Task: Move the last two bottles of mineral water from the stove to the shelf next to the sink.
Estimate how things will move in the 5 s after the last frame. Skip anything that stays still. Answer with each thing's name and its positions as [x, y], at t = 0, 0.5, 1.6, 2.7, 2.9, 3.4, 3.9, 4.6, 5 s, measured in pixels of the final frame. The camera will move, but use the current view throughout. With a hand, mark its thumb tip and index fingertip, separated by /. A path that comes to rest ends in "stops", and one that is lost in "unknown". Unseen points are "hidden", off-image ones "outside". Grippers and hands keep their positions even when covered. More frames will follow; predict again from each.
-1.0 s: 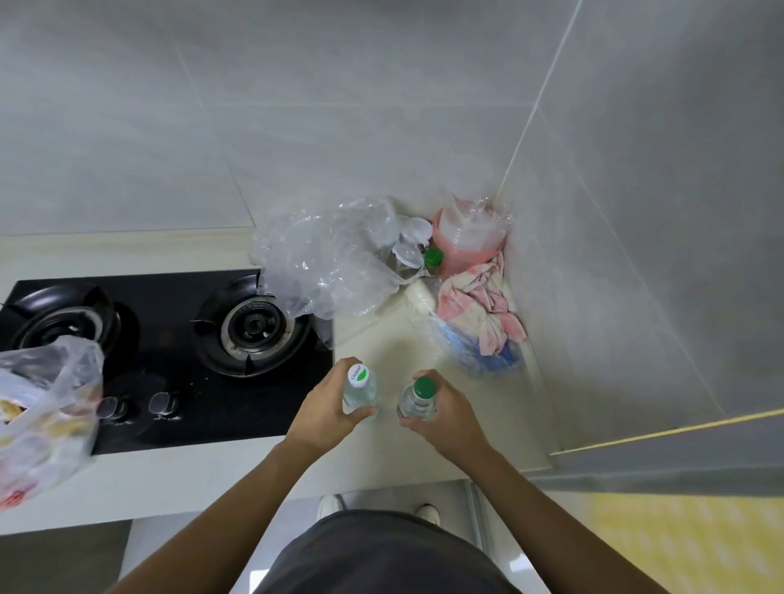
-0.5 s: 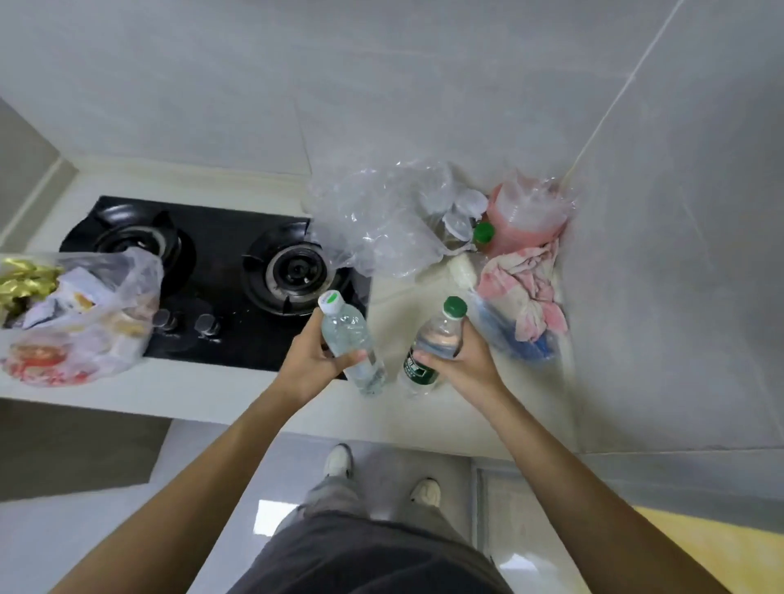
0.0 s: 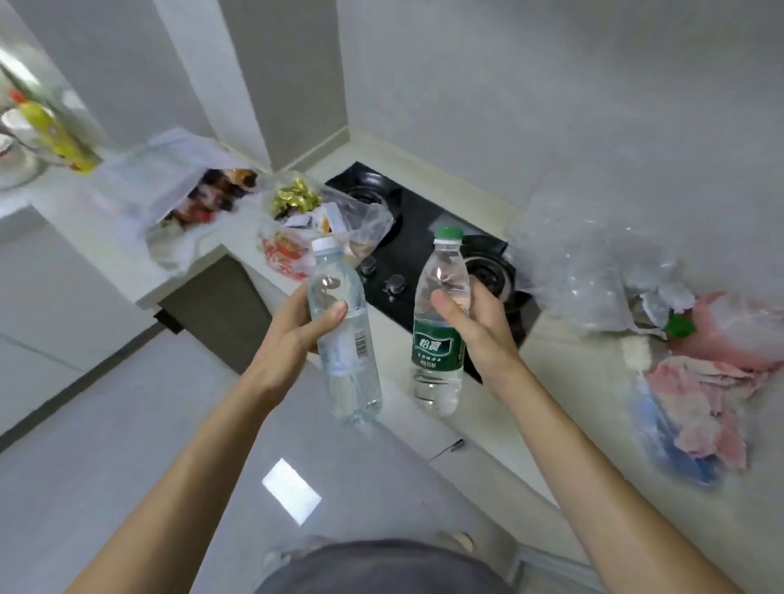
white-capped water bottle with pale blue label: [344, 333] outside outside outside outside outside outside outside outside
green-capped water bottle with dark green label: [440, 325] outside outside outside outside outside outside outside outside
left hand: [344, 304]/[346, 281] outside outside outside outside outside outside outside outside
right hand: [433, 296]/[434, 282] outside outside outside outside outside outside outside outside

